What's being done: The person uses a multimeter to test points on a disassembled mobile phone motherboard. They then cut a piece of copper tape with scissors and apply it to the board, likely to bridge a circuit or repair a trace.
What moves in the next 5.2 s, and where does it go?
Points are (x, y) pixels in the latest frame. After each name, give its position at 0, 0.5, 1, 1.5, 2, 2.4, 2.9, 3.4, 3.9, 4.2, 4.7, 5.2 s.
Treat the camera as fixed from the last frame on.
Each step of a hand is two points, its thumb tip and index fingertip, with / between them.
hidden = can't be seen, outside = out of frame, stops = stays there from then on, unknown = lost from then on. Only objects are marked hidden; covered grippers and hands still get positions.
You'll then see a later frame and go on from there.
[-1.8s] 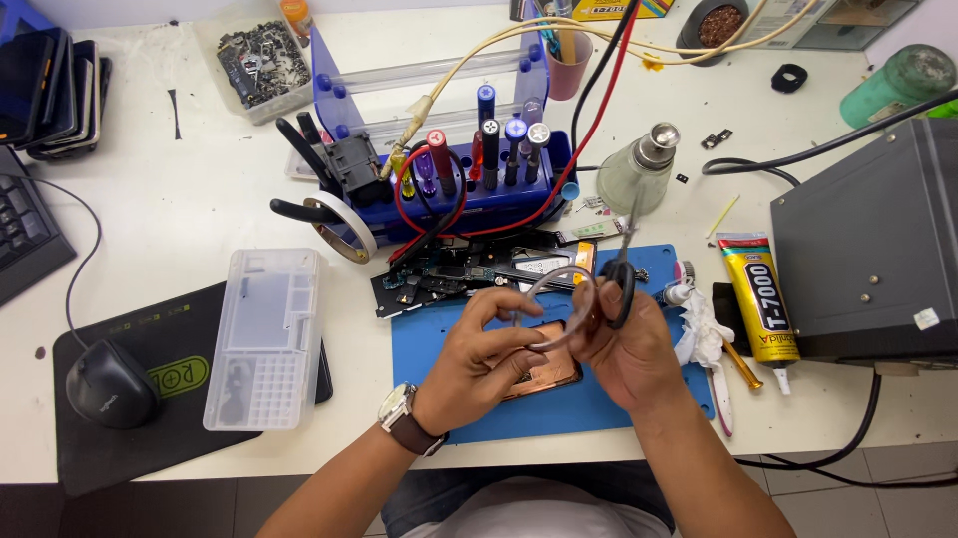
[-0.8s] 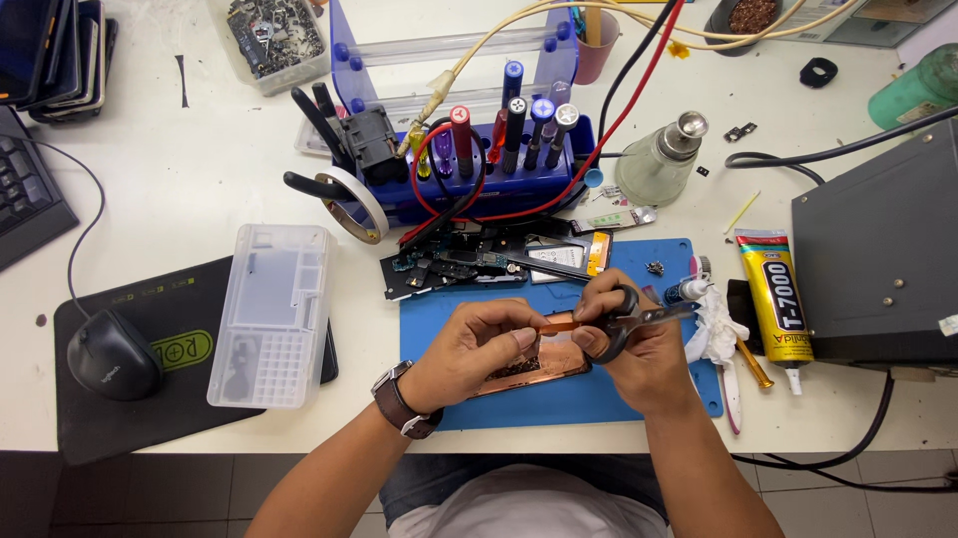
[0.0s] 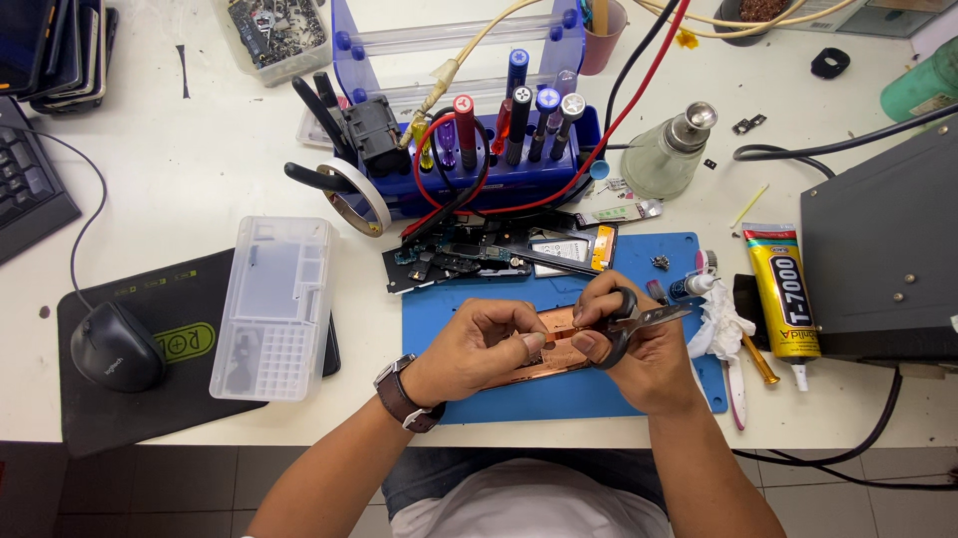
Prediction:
black-handled scissors: (633, 321) (643, 320) (624, 331) (649, 323) (590, 350) (576, 362) (596, 350) (670, 332) (666, 340) (668, 337) (631, 358) (612, 359)
thin roll of copper-colored tape: (557, 336) (558, 323) (557, 323) (566, 312) (590, 299) (588, 299) (584, 303) (571, 344) (571, 351) (571, 346) (565, 329) (567, 325)
left hand: (534, 344)/(541, 353) (551, 330)/(554, 314) (541, 321)/(543, 302) (543, 312)/(547, 293) (543, 310)/(553, 300) (539, 312)/(543, 312) (535, 317)/(540, 319) (547, 341)/(564, 339) (555, 354)/(561, 359) (549, 335)/(566, 329) (539, 338)/(549, 336) (544, 331)/(533, 334)
right hand: (575, 330)/(578, 326) (584, 320)/(588, 316) (563, 340)/(564, 330) (576, 322)/(569, 315) (560, 325)/(562, 311) (553, 330)/(554, 317) (559, 332)/(558, 319) (591, 343)/(590, 348) (585, 354)/(591, 357) (585, 347)/(591, 355) (567, 341)/(571, 349) (563, 339)/(567, 344)

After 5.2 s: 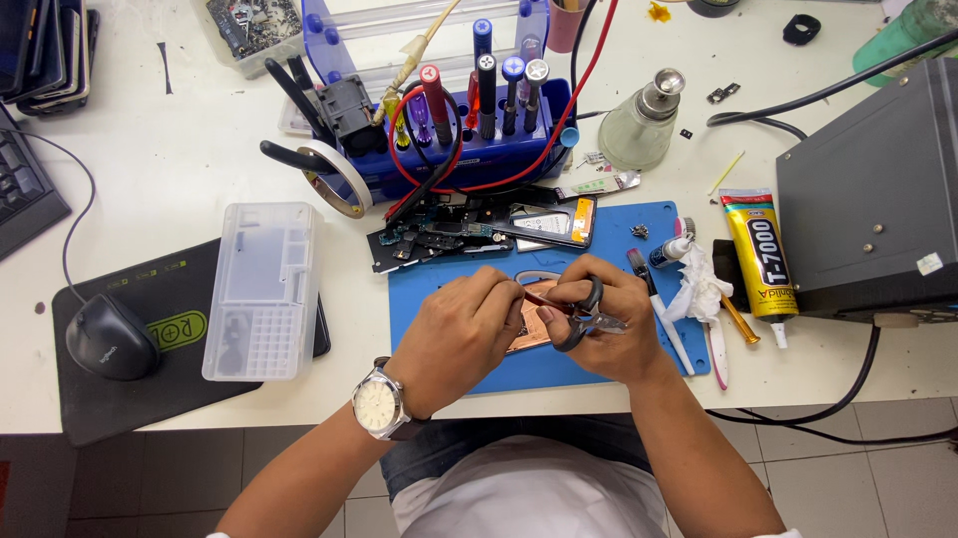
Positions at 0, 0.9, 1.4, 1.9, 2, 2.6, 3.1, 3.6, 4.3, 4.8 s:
black-handled scissors: (587, 320) (574, 326) (567, 328) (560, 335) (560, 335) (558, 338) (561, 339) (560, 344) (612, 318) (623, 301)
thin roll of copper-colored tape: (543, 290) (550, 280) (551, 279) (550, 280) (550, 280) (549, 278) (546, 282) (544, 286) (538, 290) (533, 320)
left hand: (521, 298)/(512, 302) (515, 297)/(523, 285) (513, 292)/(520, 283) (512, 291)/(516, 291) (512, 291)/(514, 291) (508, 292)/(512, 288) (510, 296)/(510, 294) (506, 298)/(504, 302) (494, 294)/(508, 269) (514, 326)/(538, 333)
right hand: (539, 303)/(543, 308) (535, 300)/(537, 301) (529, 304)/(536, 301) (525, 305)/(532, 303) (524, 304)/(531, 302) (523, 305)/(530, 303) (525, 309)/(529, 307) (522, 315)/(527, 313) (542, 306)/(547, 307) (553, 305)/(548, 301)

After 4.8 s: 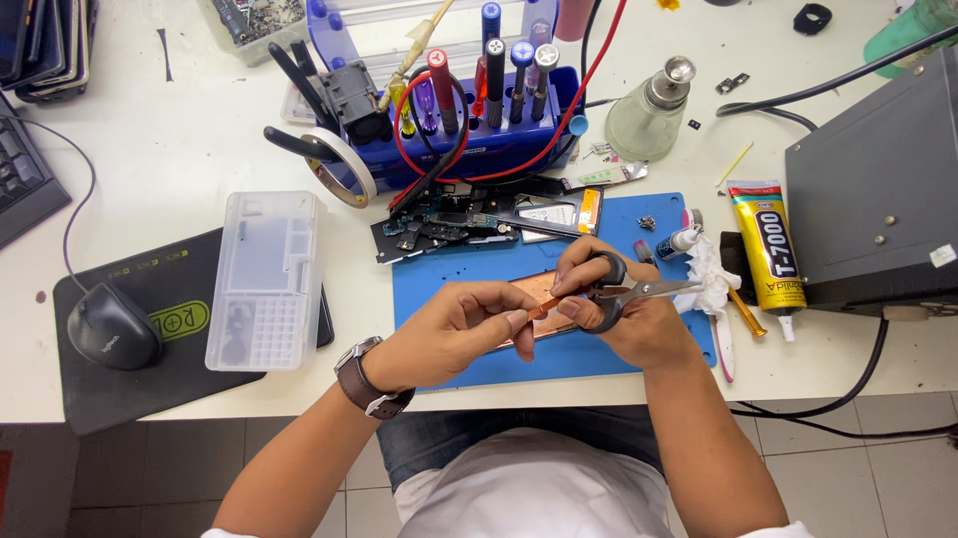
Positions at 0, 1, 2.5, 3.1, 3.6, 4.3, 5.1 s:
black-handled scissors: (632, 291) (641, 290) (614, 281) (614, 282) (608, 273) (616, 275) (627, 265)
thin roll of copper-colored tape: (540, 311) (544, 338) (550, 347) (551, 352) (540, 346) (533, 342) (544, 322)
left hand: (521, 317)/(545, 324) (521, 318)/(547, 316) (529, 321)/(518, 327) (527, 316)/(520, 321) (555, 310)/(549, 299) (562, 304)/(565, 292) (580, 332)/(561, 272)
right hand: (561, 296)/(555, 291) (561, 306)/(560, 305) (551, 310)/(546, 305) (551, 312)/(546, 310) (550, 323)/(540, 321) (553, 309)/(555, 305) (564, 267)/(565, 266)

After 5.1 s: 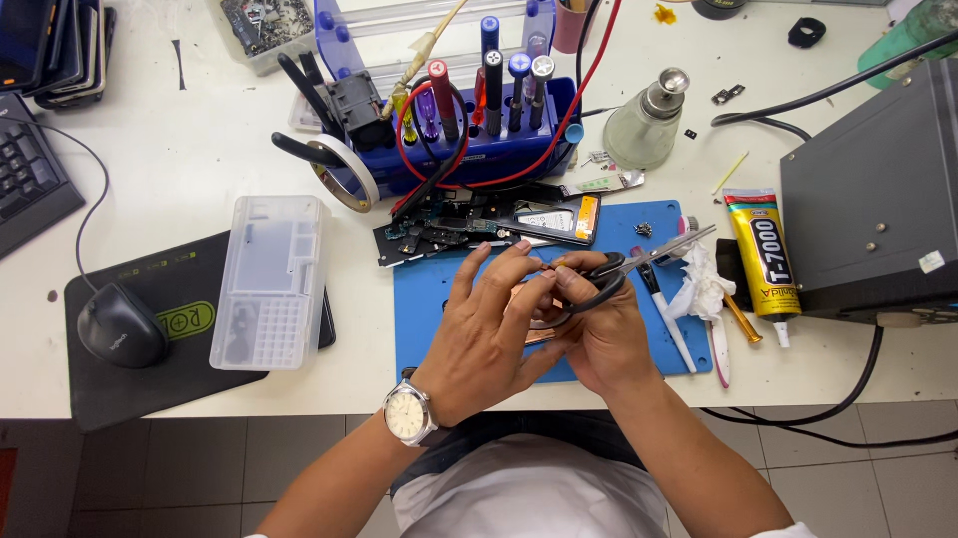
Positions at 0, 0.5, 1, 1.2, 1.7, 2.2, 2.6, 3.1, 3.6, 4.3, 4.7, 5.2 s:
black-handled scissors: (621, 269) (611, 275) (605, 273) (606, 265) (596, 255) (576, 304) (522, 303) (509, 296) (559, 318) (535, 337) stops
thin roll of copper-colored tape: (539, 324) (531, 319) (517, 319) (515, 319) (504, 330) (468, 329) (463, 328) (460, 325) (447, 327) (460, 345) (467, 347) (469, 348)
left hand: (573, 334)/(554, 274) (564, 324)/(550, 269) (551, 341)/(524, 274) (551, 343)/(520, 271) (547, 347)/(538, 305) (508, 339)/(490, 285) (498, 308)/(498, 283) (486, 297)/(494, 271) (484, 334)/(475, 276) (498, 358)/(495, 293) (503, 364)/(503, 298) (506, 364)/(506, 296)
right hand: (559, 271)/(560, 270) (547, 278)/(544, 277) (533, 276)/(535, 278) (531, 271)/(533, 275) (534, 273)/(534, 274) (535, 325)/(558, 319) (530, 310)/(541, 304) (518, 292)/(534, 279) (553, 344)/(543, 308) (549, 381)/(519, 345) (552, 372)/(518, 337) (552, 367)/(520, 333)

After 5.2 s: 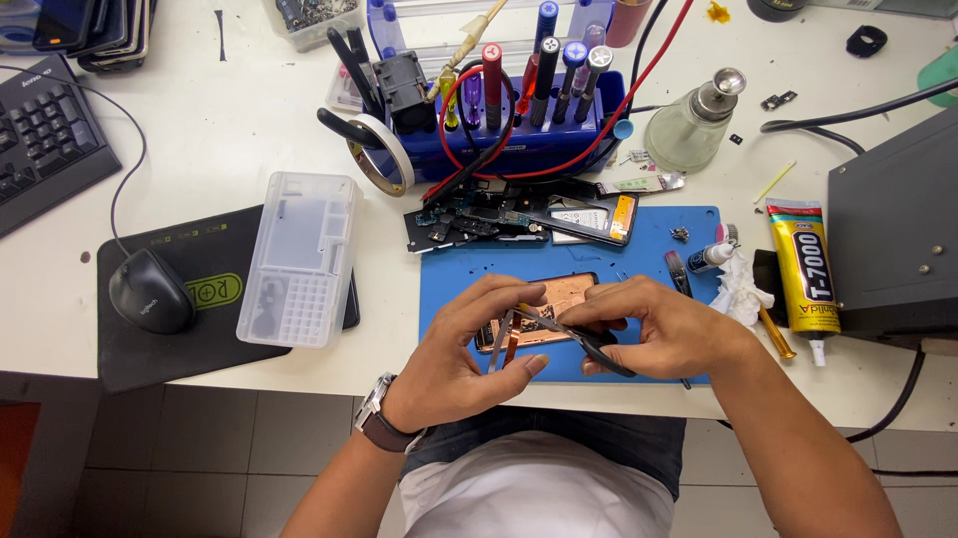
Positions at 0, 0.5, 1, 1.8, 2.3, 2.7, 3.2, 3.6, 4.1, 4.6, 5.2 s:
black-handled scissors: (572, 335) (602, 288) (619, 291) stops
thin roll of copper-colored tape: (503, 339) (469, 337) (488, 354) (493, 371) (498, 372) (491, 371) (469, 338) (426, 321) stops
small piece of copper-colored tape: (524, 308) (492, 290) (503, 290) (518, 290) (520, 290) (515, 288) (513, 288) (509, 288) (510, 291) stops
left hand: (539, 359)/(545, 289) (504, 356)/(505, 272) (528, 376)/(533, 298) (531, 392)/(512, 287) (537, 395)/(519, 288) (531, 392)/(513, 289) (477, 333)/(488, 269) (492, 331)/(497, 286) (498, 333)/(496, 293) (498, 335)/(493, 298) (493, 329)/(495, 296)
right hand: (581, 366)/(550, 329) (616, 322)/(602, 272) (626, 321)/(631, 294) (541, 312)/(529, 291) (534, 301)/(531, 301) (534, 295)/(531, 299) (525, 291)/(528, 305) (524, 298)/(520, 305) stops

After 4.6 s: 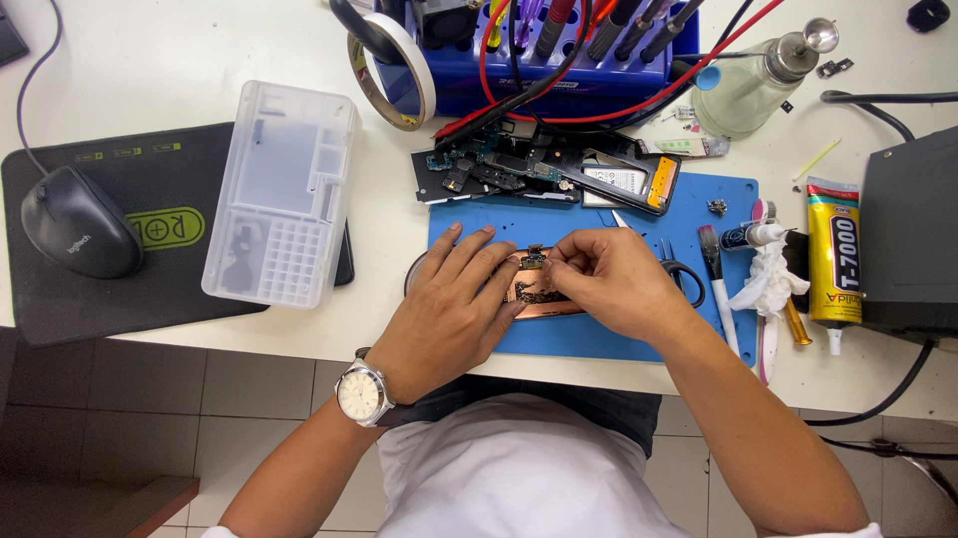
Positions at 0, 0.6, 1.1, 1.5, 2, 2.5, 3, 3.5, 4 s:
right hand: (550, 269)/(544, 276) (551, 267)/(546, 274) (547, 269)/(546, 276) (547, 266)/(547, 273) (569, 260)/(550, 262) (564, 288)/(541, 268) stops

